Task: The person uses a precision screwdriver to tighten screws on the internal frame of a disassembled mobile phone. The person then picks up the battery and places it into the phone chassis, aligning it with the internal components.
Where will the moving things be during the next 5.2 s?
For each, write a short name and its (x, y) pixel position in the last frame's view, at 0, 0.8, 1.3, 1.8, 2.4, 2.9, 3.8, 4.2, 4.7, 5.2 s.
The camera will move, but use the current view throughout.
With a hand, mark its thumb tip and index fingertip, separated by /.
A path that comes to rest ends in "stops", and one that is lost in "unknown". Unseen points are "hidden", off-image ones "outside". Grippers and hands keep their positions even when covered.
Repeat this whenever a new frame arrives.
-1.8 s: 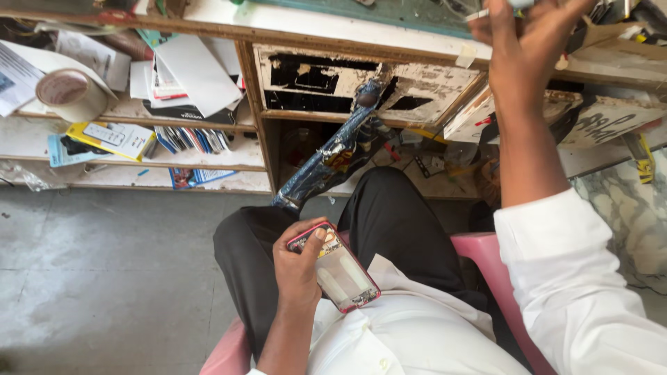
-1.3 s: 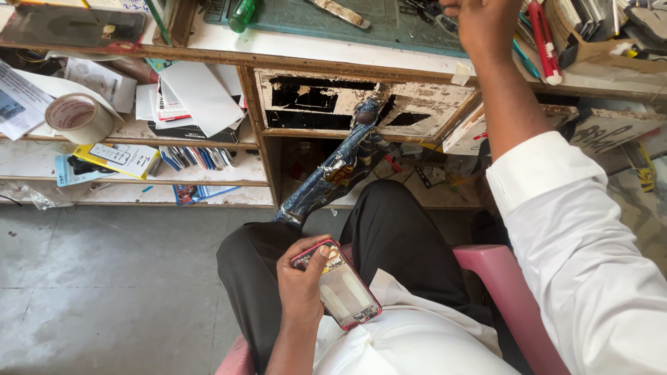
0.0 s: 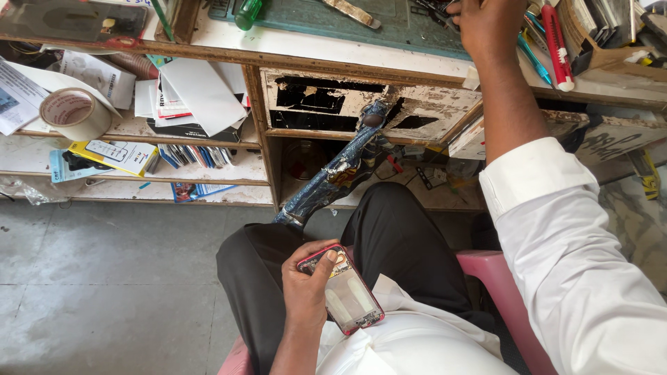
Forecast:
silver precision screwdriver: hidden hidden (397, 172) (361, 203) (364, 204) (363, 216) (368, 221) (366, 227) (363, 226) (347, 237)
left hand: (335, 254)/(335, 245) (335, 247)/(335, 239) (330, 238)/(326, 226) (336, 241)/(331, 230) (336, 239)/(333, 232) (337, 239)/(334, 233) (337, 236)/(336, 224) (336, 237)/(336, 230) stops
right hand: outside outside (385, 182)/(406, 138) (350, 212)/(364, 172) (351, 216)/(372, 172) (348, 231)/(367, 187) (356, 231)/(377, 192) (355, 235)/(376, 201) (353, 235)/(370, 202) (345, 243)/(349, 221)

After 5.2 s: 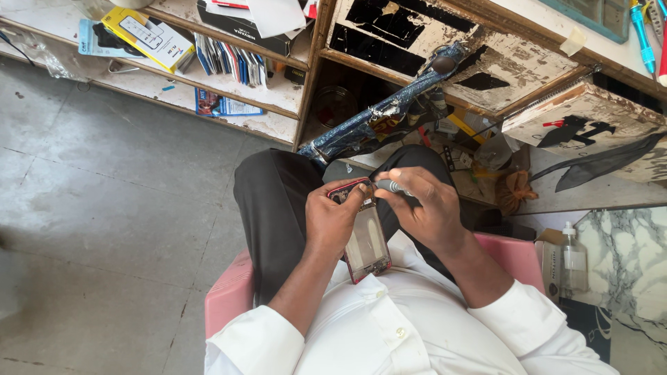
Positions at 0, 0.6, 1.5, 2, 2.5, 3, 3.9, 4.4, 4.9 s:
right hand: (381, 192)/(399, 168) (379, 193)/(394, 169) (375, 194)/(389, 170) (376, 194)/(385, 168) (378, 195)/(386, 167) (376, 194)/(390, 166) (375, 193)/(388, 172) (372, 195)/(388, 171) (387, 187)/(411, 160)

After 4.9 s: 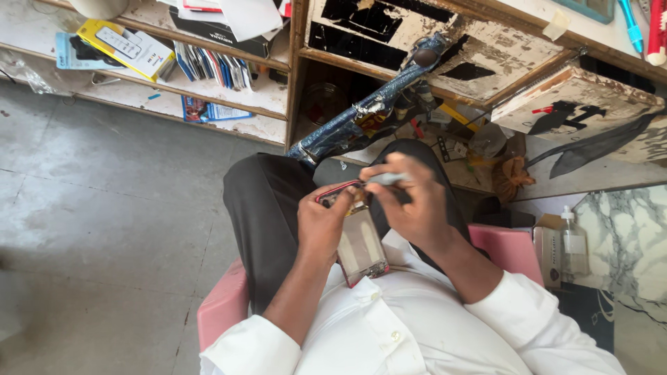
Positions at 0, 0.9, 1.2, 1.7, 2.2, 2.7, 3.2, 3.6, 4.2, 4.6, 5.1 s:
opened red phone chassis: (354, 233) (368, 226) (370, 224) (372, 216) (375, 208) (367, 206) (360, 216) (360, 218) (356, 219) stops
silver precision screwdriver: (384, 179) (406, 180) (404, 176) (411, 175) (422, 173) (412, 183) (402, 190) (400, 187) (394, 190) stops
left hand: (353, 189)/(356, 187) (372, 196)/(372, 187) (361, 189)/(371, 182) (369, 195)/(377, 188) (366, 193)/(375, 175) (354, 193)/(365, 185) (348, 192)/(359, 190) (349, 190)/(359, 185) (339, 191)/(355, 188) (343, 190)/(354, 189) (337, 191)/(355, 188)
right hand: (374, 187)/(395, 159) (385, 188)/(387, 190) (386, 186)/(386, 183) (390, 191)/(395, 190) (398, 186)/(401, 184) (387, 196)/(394, 195) (379, 204)/(391, 202) (379, 199)/(392, 199) (373, 200)/(385, 201) stops

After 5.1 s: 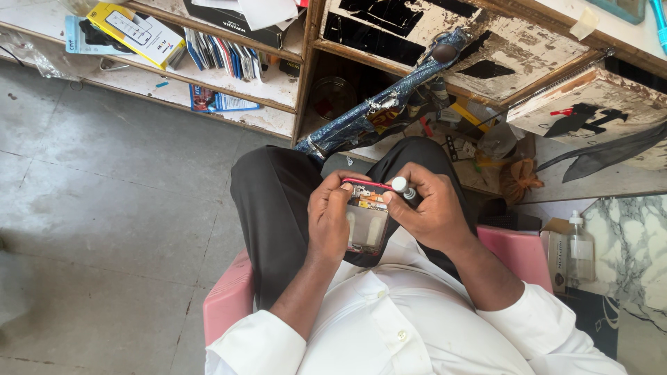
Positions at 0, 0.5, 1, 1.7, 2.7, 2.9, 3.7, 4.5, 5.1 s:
opened red phone chassis: (365, 217) (363, 221) (375, 205) (385, 213) (376, 209) stops
silver precision screwdriver: (405, 190) (401, 194) (415, 189) (410, 199) (436, 173) (433, 169) (430, 172) stops
left hand: (347, 187)/(365, 185) (341, 188)/(358, 194) (364, 177)/(358, 163) (360, 184)/(357, 181) (352, 167)/(368, 178) (359, 174)/(375, 180) (355, 174)/(374, 180) (364, 184)/(374, 179) (377, 189)/(380, 183)
right hand: (384, 195)/(397, 198) (380, 199)/(391, 201) (393, 189)/(404, 192) (396, 204)/(400, 194) (414, 179)/(415, 178) (415, 176)/(411, 173) (416, 177)/(404, 169) stops

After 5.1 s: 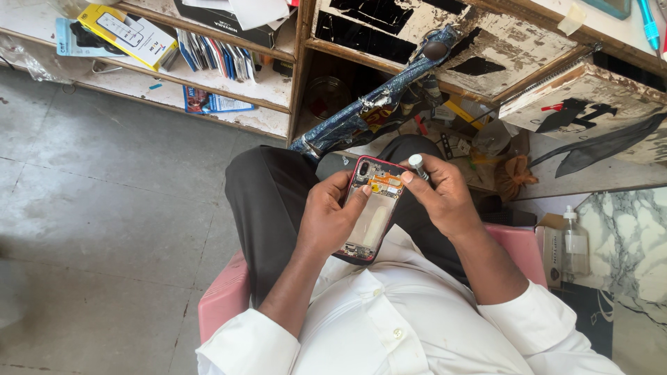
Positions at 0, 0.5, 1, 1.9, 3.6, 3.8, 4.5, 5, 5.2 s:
opened red phone chassis: (368, 209) (372, 216) (373, 217) (374, 217) (360, 223) (361, 224) (362, 223) (358, 218) (356, 212)
silver precision screwdriver: (420, 169) (412, 176) (415, 180) (425, 172) hidden hidden hidden hidden outside
left hand: (370, 187)/(374, 180) (380, 197)/(378, 187) (377, 198)/(377, 187) (380, 196)/(381, 184) (368, 183)/(369, 192) (370, 185)/(369, 195) (372, 184)/(372, 191) (364, 176)/(362, 183) (350, 172)/(337, 145)

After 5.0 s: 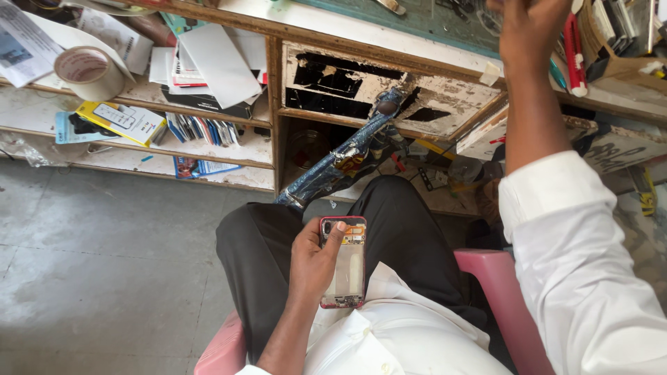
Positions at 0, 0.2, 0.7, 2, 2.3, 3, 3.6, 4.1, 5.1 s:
silver precision screwdriver: hidden (482, 63) (389, 188) (379, 196) (379, 197) (382, 197) (380, 199) (400, 183) (386, 205)
left hand: (343, 223)/(343, 229) (329, 221)/(315, 198) (344, 220)/(347, 221) (343, 222)/(348, 226) (344, 223)/(348, 226) (346, 225)/(349, 226) (345, 225)/(348, 226) (341, 229)/(340, 192) (352, 227)/(346, 203)
right hand: outside (460, 65)/(466, 59) (383, 195)/(379, 187) (372, 206)/(367, 196) (371, 208)/(366, 197) (374, 208)/(370, 196) (369, 212)/(378, 175) (388, 192)/(415, 149) (371, 217)/(392, 181)

